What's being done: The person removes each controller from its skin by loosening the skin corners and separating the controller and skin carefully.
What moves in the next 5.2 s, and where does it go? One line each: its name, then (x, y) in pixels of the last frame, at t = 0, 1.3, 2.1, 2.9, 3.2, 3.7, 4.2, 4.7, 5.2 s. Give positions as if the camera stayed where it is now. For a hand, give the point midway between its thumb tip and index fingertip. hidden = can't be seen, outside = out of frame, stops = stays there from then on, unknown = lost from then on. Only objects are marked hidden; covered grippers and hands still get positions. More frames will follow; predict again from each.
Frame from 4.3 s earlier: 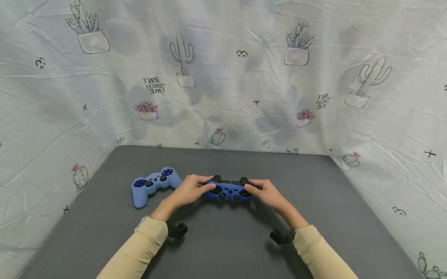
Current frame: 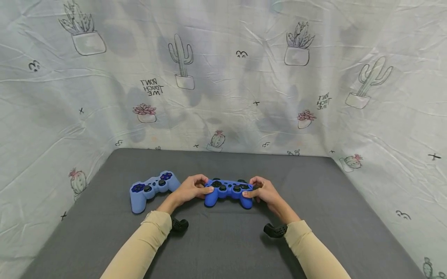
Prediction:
left hand: (209, 188) (207, 182) (207, 182) (206, 184) (206, 185) (205, 186) (206, 185) (212, 177) (217, 179)
right hand: (244, 191) (241, 186) (241, 186) (240, 187) (240, 187) (240, 186) (240, 186) (238, 178) (232, 179)

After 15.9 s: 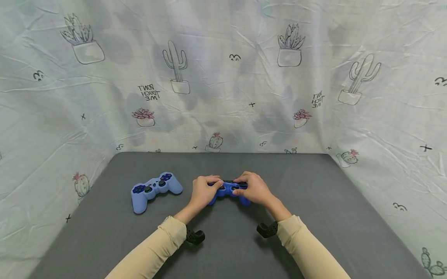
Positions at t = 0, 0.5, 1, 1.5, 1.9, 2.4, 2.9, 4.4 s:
left hand: (220, 182) (219, 187) (214, 188) (210, 192) (209, 194) stops
right hand: (231, 188) (230, 189) (232, 188) (244, 193) (243, 196) (241, 195) (241, 196) (242, 199)

